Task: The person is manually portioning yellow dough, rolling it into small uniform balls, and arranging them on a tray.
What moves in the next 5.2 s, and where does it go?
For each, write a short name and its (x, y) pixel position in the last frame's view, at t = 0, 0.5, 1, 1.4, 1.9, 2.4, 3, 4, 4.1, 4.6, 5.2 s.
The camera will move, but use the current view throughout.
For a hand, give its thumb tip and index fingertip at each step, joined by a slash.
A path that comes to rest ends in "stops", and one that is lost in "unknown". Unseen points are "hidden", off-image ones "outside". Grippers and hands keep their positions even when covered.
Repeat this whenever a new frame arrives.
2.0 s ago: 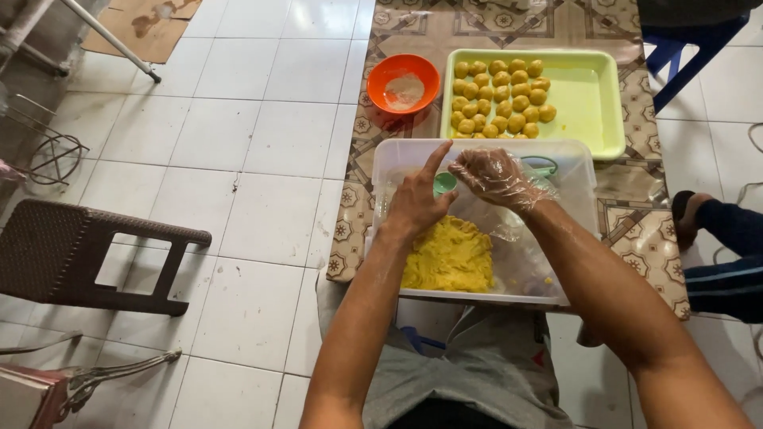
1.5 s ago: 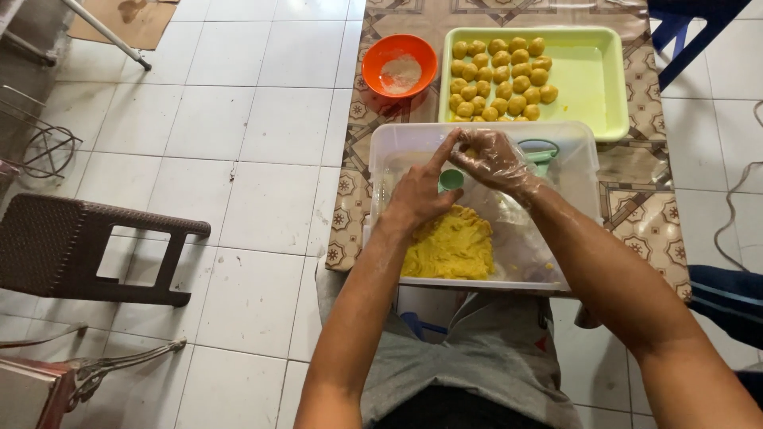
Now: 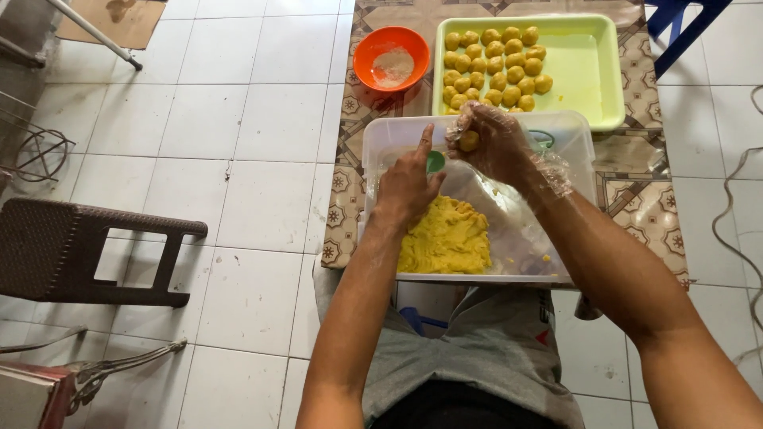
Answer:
yellow dough ball: (469, 141) hidden hidden hidden hidden hidden hidden hidden hidden hidden (566, 53)
left hand: (442, 177)/(431, 127) (443, 166)/(435, 140) (446, 174)/(440, 152) (445, 172)/(433, 153) (444, 170)/(432, 153) (444, 171)/(432, 155) (439, 175)/(429, 160) (438, 174)/(423, 159) (439, 173)/(425, 157) (439, 177)/(429, 161) (436, 174)/(422, 160)
right hand: (470, 105)/(460, 122) (432, 154)/(440, 134) (438, 152)/(441, 150) (456, 133)/(448, 136) (446, 149)/(443, 145) (436, 159)/(449, 162) (441, 164)/(459, 170) (437, 156)/(458, 169) (431, 154)/(456, 169) (424, 166)/(439, 172) (603, 53)/(614, 44)

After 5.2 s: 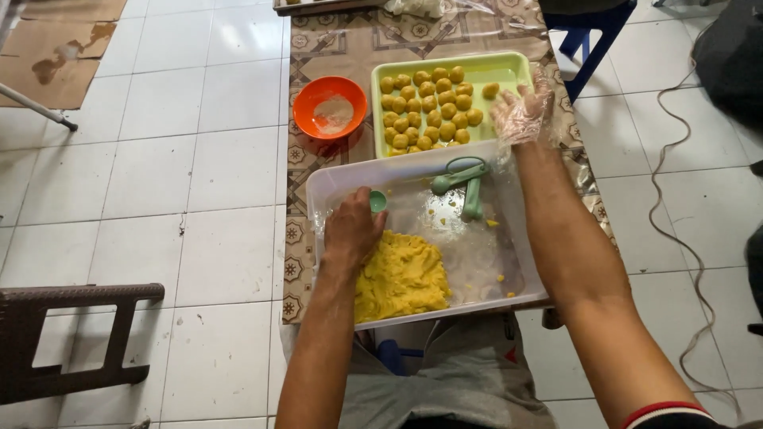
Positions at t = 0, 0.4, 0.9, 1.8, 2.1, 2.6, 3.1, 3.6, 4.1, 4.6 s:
yellow dough ball: (490, 91) (479, 77) (479, 77) (479, 77) (479, 77) hidden hidden hidden hidden hidden
left hand: (387, 216)/(373, 204) (389, 215)/(375, 203) (389, 215)/(376, 202) (380, 201)/(358, 184) (382, 204)/(362, 182) (381, 210)/(362, 190) (381, 216)/(361, 197) (386, 222)/(369, 200) (383, 220)/(379, 196) (383, 216)/(366, 203)
right hand: (520, 90)/(529, 80) (538, 74)/(523, 84) (526, 47)/(506, 61) (387, 261)/(385, 233) (390, 258)/(388, 235) (407, 239)/(410, 236) (404, 246)/(406, 227) (400, 203)/(391, 183) (379, 220)/(374, 191) (369, 213)/(378, 200)

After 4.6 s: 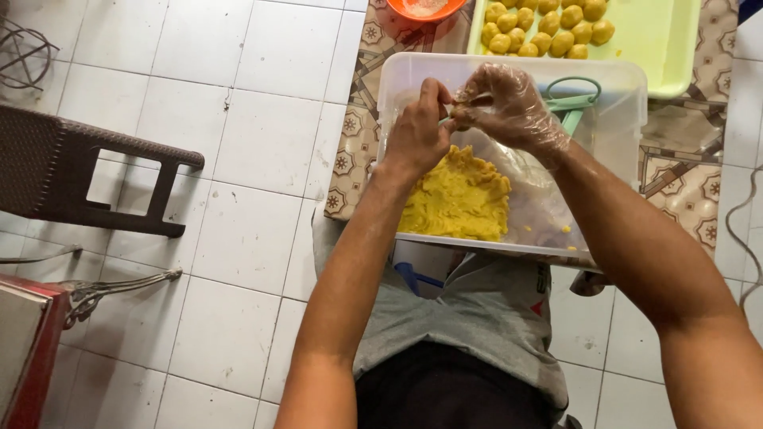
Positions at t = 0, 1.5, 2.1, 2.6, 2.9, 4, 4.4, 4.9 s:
small green measuring scoop: (451, 111) (447, 115) (460, 114) (456, 119) (453, 107) (460, 113) (438, 96) (436, 97)
yellow dough ball: hidden (448, 111) (461, 113) (457, 119) (453, 106) (464, 108) (441, 95) (438, 96)
left hand: (459, 125)/(446, 102) (445, 119)/(439, 105) (453, 116)/(450, 103) (457, 115)/(441, 103) (450, 107)/(438, 100) (467, 125)/(461, 98) (441, 102)/(431, 84) (435, 107)/(422, 77)
right hand: (448, 114)/(464, 100) (467, 150)/(477, 140) (462, 114)/(473, 99) (473, 120)/(476, 105) (465, 168)/(470, 154) (467, 117)/(483, 106) (443, 127)/(436, 76) (428, 110)/(419, 92)

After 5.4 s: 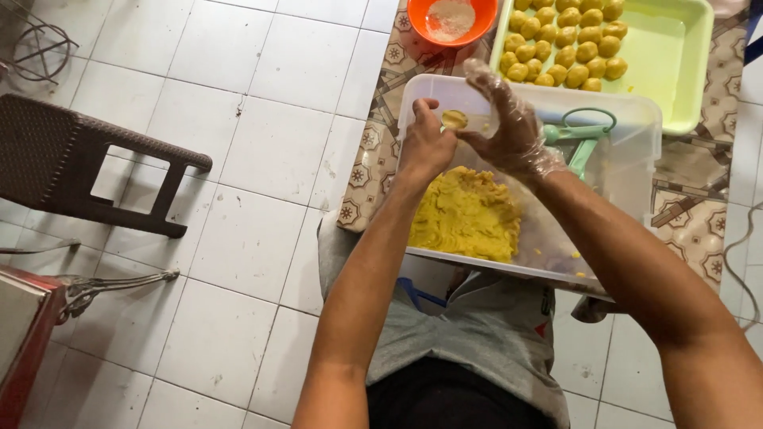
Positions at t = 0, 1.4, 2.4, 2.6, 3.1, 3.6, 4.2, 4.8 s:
small green measuring scoop: (453, 120) (455, 93) (470, 122) (475, 125) (458, 116) hidden hidden (451, 123)
yellow dough ball: (454, 119) (456, 92) (475, 121) (477, 123) (461, 114) hidden hidden (452, 122)
left hand: (447, 131)/(435, 106) (448, 110)/(438, 91) (467, 129)/(479, 103) (468, 133)/(476, 101) (459, 122)/(458, 113) (452, 131)/(460, 130) (453, 128)/(452, 131) (453, 131)/(458, 131)
right hand: (449, 126)/(477, 72) (433, 153)/(432, 131) (467, 112)/(484, 80) (479, 106)/(484, 78) (450, 128)/(459, 88) (454, 123)/(443, 112) (466, 129)/(446, 125) (455, 128)/(446, 101)

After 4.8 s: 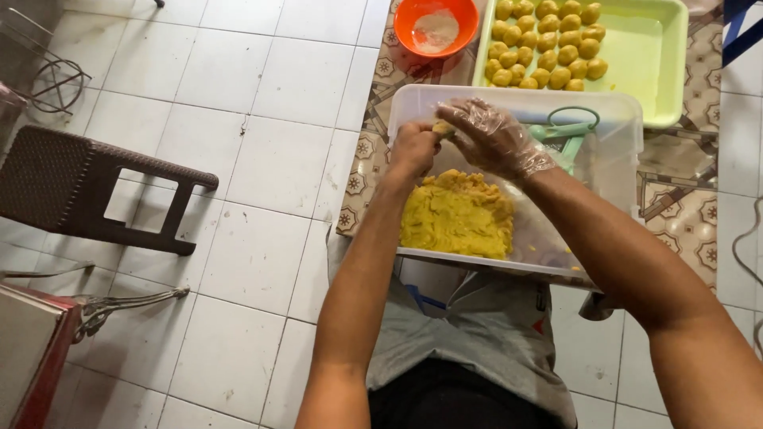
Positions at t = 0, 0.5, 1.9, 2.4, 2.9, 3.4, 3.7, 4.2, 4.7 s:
left hand: (443, 136)/(449, 136) (444, 137)/(445, 135) (443, 137)/(443, 136) (444, 139)/(444, 135) (438, 125)/(442, 119) (446, 125)/(450, 114) (446, 128)/(451, 116) (442, 130)/(446, 118) (441, 127)/(443, 119)
right hand: (445, 133)/(434, 108) (452, 129)/(440, 105) (453, 127)/(438, 128) (456, 128)/(444, 134) (446, 129)/(456, 85) (463, 127)/(455, 97) (460, 125)/(457, 97) (463, 129)/(463, 108) (478, 126)/(471, 109)

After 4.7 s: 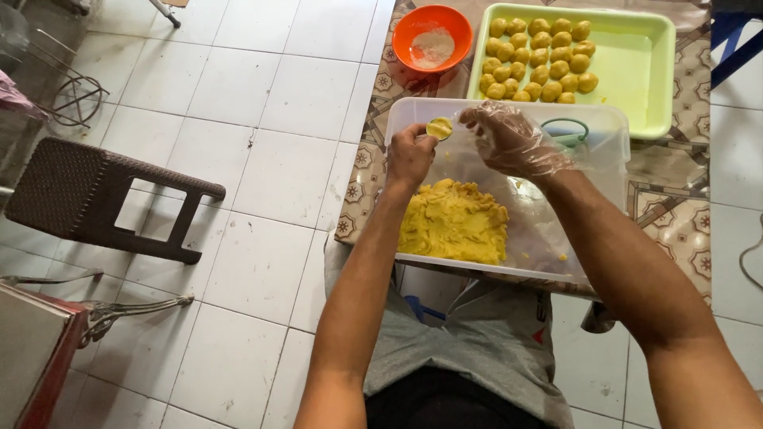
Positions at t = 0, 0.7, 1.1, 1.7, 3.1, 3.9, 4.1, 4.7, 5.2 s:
small green measuring scoop: (439, 129) hidden hidden hidden (448, 162) (446, 147) (448, 147) stops
yellow dough ball: (439, 127) hidden hidden hidden hidden (476, 141) (480, 135) (474, 138) (466, 137)
left hand: (436, 140)/(438, 132) (444, 147)/(437, 150) (444, 150)/(438, 150) (451, 158)/(446, 164) (455, 173)/(455, 166) (441, 162)/(436, 152) (448, 161)/(437, 152) (444, 166)/(436, 156) (454, 162)/(450, 133)
right hand: (473, 139)/(466, 123) (444, 152)/(440, 145) (441, 158)/(442, 149) (443, 151)/(438, 133) (449, 168)/(446, 151) (484, 157)/(461, 117) (486, 147)/(466, 114) (473, 150)/(466, 133) (464, 151)/(459, 126)

